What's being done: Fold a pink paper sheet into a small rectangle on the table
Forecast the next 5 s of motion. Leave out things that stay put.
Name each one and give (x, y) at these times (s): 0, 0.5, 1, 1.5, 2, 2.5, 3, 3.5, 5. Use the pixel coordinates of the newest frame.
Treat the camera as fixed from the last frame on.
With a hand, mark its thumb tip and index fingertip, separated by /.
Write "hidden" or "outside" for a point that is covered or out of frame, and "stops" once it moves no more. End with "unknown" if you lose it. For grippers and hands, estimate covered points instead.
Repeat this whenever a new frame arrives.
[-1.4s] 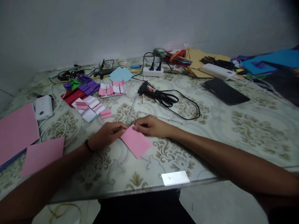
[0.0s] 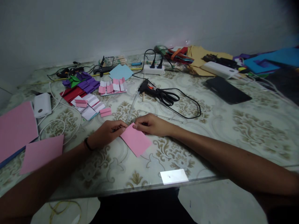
small folded pink paper: (136, 139) (136, 139) (136, 139) (136, 144) (132, 152) stops
right hand: (133, 127)/(142, 132) (133, 127)/(142, 132) (133, 128)/(142, 131) (135, 131)/(140, 134) (137, 130)/(135, 132) stops

